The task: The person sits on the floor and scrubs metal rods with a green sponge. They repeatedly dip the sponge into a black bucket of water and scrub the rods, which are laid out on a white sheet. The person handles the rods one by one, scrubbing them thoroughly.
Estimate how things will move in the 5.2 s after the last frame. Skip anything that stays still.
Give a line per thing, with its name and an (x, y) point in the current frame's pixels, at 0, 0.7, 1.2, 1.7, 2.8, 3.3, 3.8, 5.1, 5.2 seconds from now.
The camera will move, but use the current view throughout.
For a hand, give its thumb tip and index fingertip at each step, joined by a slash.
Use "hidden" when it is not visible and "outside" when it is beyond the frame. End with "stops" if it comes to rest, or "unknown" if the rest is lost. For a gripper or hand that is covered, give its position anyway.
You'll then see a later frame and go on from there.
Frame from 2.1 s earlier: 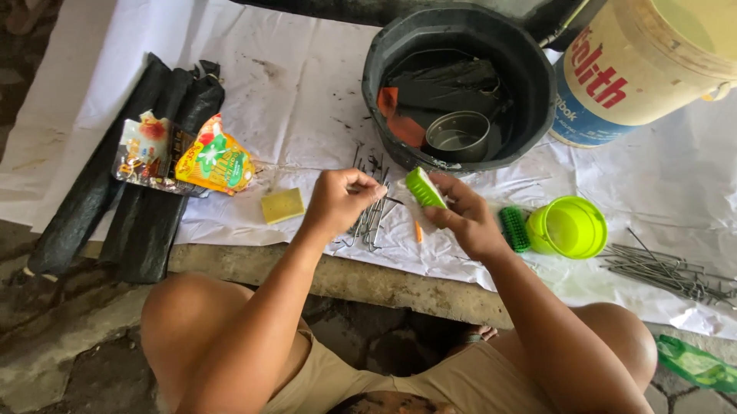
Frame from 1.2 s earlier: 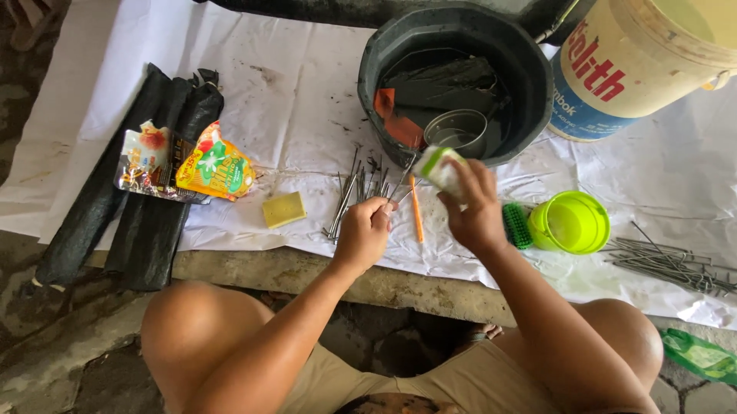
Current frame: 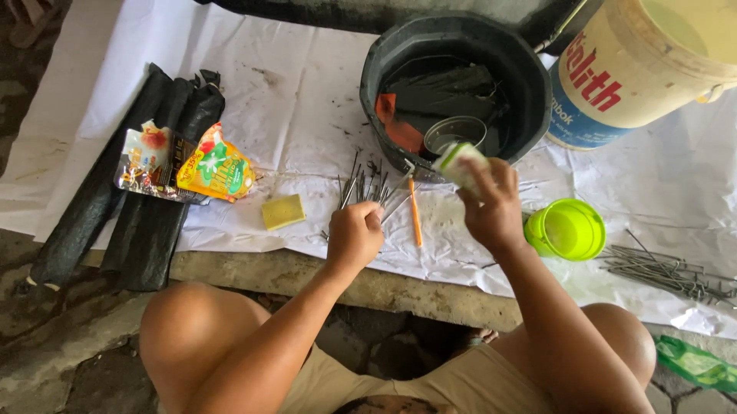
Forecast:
green and white scrub brush: (461, 164) (402, 191) (409, 194) (421, 183) (463, 170) (418, 183) (418, 196) (398, 193) (416, 184)
hooked metal rod: (397, 187) (376, 190) (383, 189) (394, 202) (405, 195) (404, 206) (405, 185) (406, 167) (399, 183)
left hand: (375, 218)/(384, 217) (383, 208)/(392, 216) (381, 210)/(388, 214) (384, 218)/(393, 220) (383, 214)/(393, 223) (389, 231)/(402, 210) (386, 219)/(393, 210) (388, 216)/(393, 211) (384, 219)/(390, 206)
right hand: (457, 187)/(457, 166) (401, 217)/(413, 183) (410, 212)/(414, 181) (427, 198)/(414, 191) (466, 192)/(471, 161) (417, 214)/(425, 174) (424, 224)/(420, 190) (406, 219)/(405, 192) (421, 208)/(419, 183)

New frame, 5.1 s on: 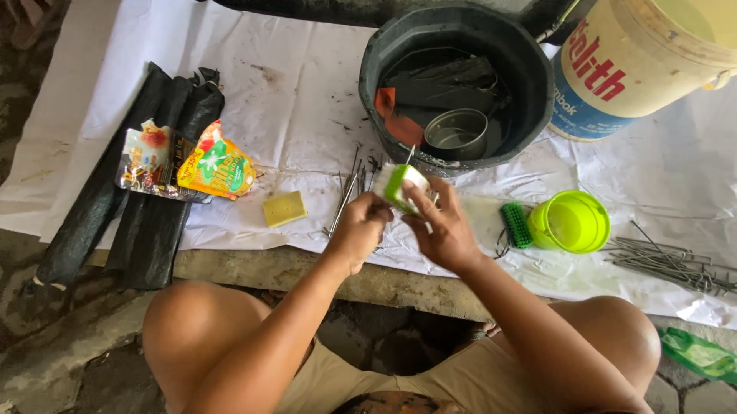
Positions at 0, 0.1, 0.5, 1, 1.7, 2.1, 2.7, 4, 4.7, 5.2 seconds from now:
green and white scrub brush: (400, 187) (417, 178) (400, 195) (412, 189) (414, 170) (427, 161) (398, 190) (419, 197) (437, 180) (407, 202)
hooked metal rod: (408, 161) (400, 177) (407, 164) (400, 164) (405, 152) (401, 196) (407, 158) (367, 169) (410, 213) (409, 174)
left hand: (390, 210)/(394, 206) (385, 213)/(392, 200) (385, 216)/(393, 200) (392, 217)/(390, 211) (391, 208)/(393, 209) (385, 210)/(395, 213) (383, 214)/(397, 219) (401, 202)/(393, 200) (396, 227)/(403, 222) (390, 212)/(399, 217)
right hand: (408, 213)/(406, 186) (424, 202)/(421, 177) (412, 214)/(405, 192) (423, 208)/(413, 187) (424, 202)/(422, 176) (430, 193)/(433, 163) (412, 213)/(406, 191) (428, 206)/(426, 176) (425, 211)/(439, 164) (405, 221)/(409, 191)

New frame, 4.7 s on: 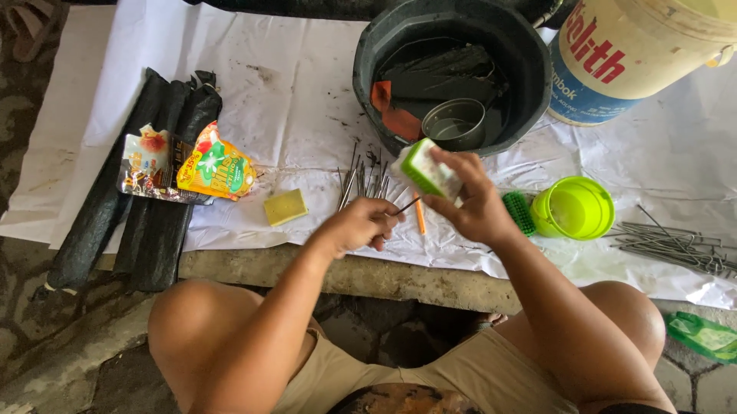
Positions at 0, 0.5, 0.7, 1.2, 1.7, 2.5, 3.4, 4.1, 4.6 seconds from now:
green and white scrub brush: (427, 170) (401, 195) (421, 164) (397, 195) (409, 180) (402, 179) (452, 217) (466, 229) (466, 229)
hooked metal rod: (407, 206) (404, 167) (398, 190) (405, 171) (399, 201) (390, 196) (368, 162) (372, 157) (377, 154)
left hand: (393, 221)/(400, 215) (387, 205)/(396, 210) (387, 210)/(398, 215) (379, 209)/(384, 207) (388, 205)/(397, 209) (384, 201)/(394, 201) (362, 192)/(367, 189) (367, 181)/(370, 181) (372, 174)/(377, 174)
right hand: (420, 203)/(432, 154) (402, 214)/(404, 184) (417, 193)/(419, 163) (396, 223)/(397, 190) (406, 207)/(413, 172) (403, 205)/(403, 176) (452, 228)/(453, 210) (478, 120)/(500, 100) (478, 124)/(485, 120)

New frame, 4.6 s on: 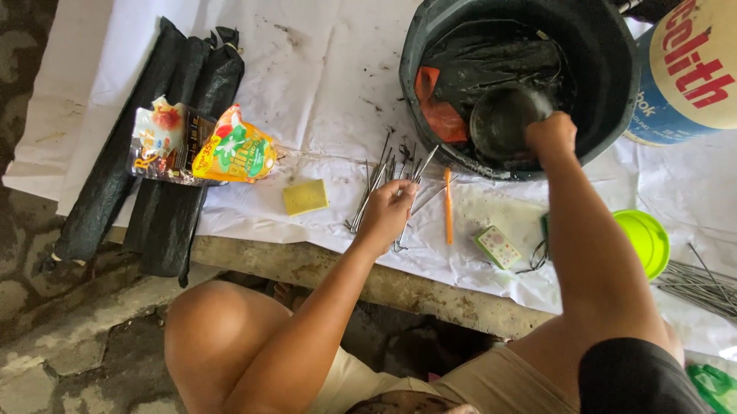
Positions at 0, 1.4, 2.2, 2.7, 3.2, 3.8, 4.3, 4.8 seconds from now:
green and white scrub brush: (496, 247) (496, 247) (496, 247) (496, 247) (496, 247) (487, 240) (439, 225) (434, 248)
hooked metal rod: (423, 169) (432, 206) (455, 180) outside outside hidden hidden hidden
hooked metal rod: hidden hidden hidden hidden hidden (388, 201) (443, 184) (446, 212)
small round metal pot: (509, 122) (522, 101) (503, 133) stops
left hand: (412, 189)/(416, 187) (422, 171)/(414, 149) (407, 152)/(403, 157) (386, 237)/(374, 229) (384, 232)/(379, 232) (377, 236)/(378, 221) (405, 227)/(410, 231) (410, 252)/(416, 258)
right hand: (534, 133)/(543, 128) (536, 136)/(551, 136) (510, 194)/(507, 189) (736, 334)/outside outside (483, 252)/(487, 225) (434, 244)/(444, 206) (429, 262)/(442, 228)

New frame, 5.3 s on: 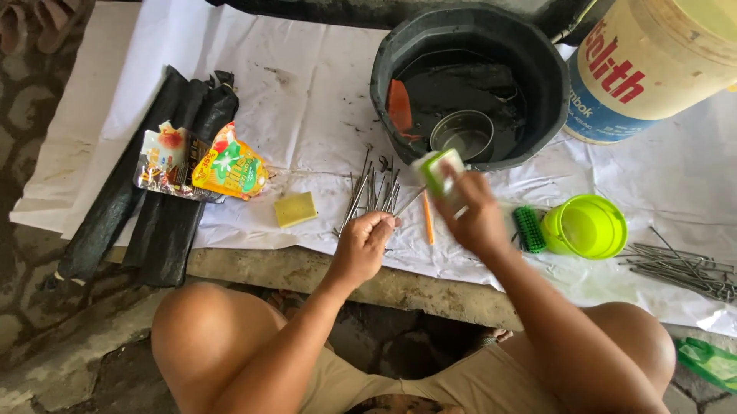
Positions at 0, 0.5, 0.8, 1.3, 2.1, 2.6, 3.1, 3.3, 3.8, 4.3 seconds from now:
green and white scrub brush: (440, 173) (409, 201) (442, 163) (445, 167) (430, 185) (425, 190) (435, 180) (422, 198) (408, 209) (423, 190)
hooked metal rod: (408, 202) (423, 183) (408, 201) (409, 199) (401, 173) (400, 178) (404, 205) (398, 210) (413, 182) (399, 201)
left hand: (390, 225)/(400, 233) (390, 224)/(400, 231) (393, 215)/(404, 224) (393, 213)/(403, 223) (379, 200)/(390, 211) (382, 207)/(392, 211) (392, 213)/(400, 219) (383, 212)/(392, 219) (386, 210)/(394, 218) (395, 215)/(399, 208)
right hand: (434, 202)/(444, 168) (410, 225)/(415, 193) (433, 198)/(458, 160) (433, 200)/(456, 160) (422, 211)/(444, 179) (417, 215)/(439, 178) (425, 208)/(445, 174) (417, 219)/(429, 188) (406, 227)/(407, 196) (417, 213)/(429, 175)

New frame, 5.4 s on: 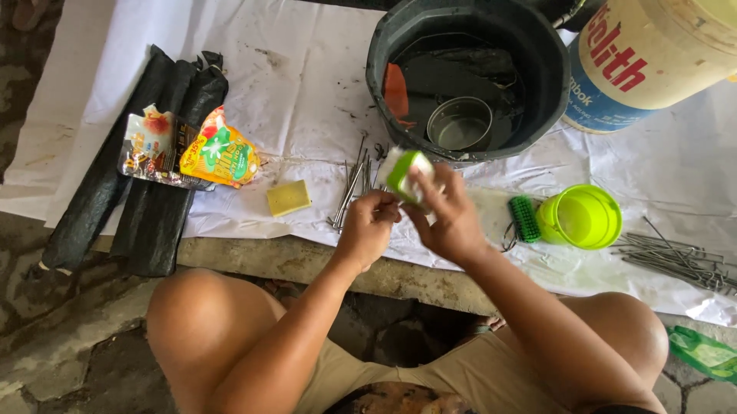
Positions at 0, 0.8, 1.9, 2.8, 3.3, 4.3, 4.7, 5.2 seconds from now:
green and white scrub brush: (407, 176) (402, 181) (430, 162) (425, 167) (425, 159) (396, 184) (394, 187) (404, 182)
hooked metal rod: (397, 201) (387, 198) (402, 195) (391, 177) (401, 195) (410, 165) (397, 160) (400, 160)
left hand: (395, 206)/(403, 202) (390, 201)/(392, 204) (381, 203)/(392, 205) (379, 196)/(387, 189) (382, 201)/(389, 181) (393, 206)/(397, 208) (380, 202)/(386, 206) (386, 205)/(393, 207)
right hand: (409, 199)/(420, 163) (415, 195)/(406, 177) (428, 184)/(431, 156) (422, 190)/(420, 165) (424, 188)/(428, 159) (404, 208)/(399, 183) (402, 209)/(393, 186) (410, 204)/(406, 178)

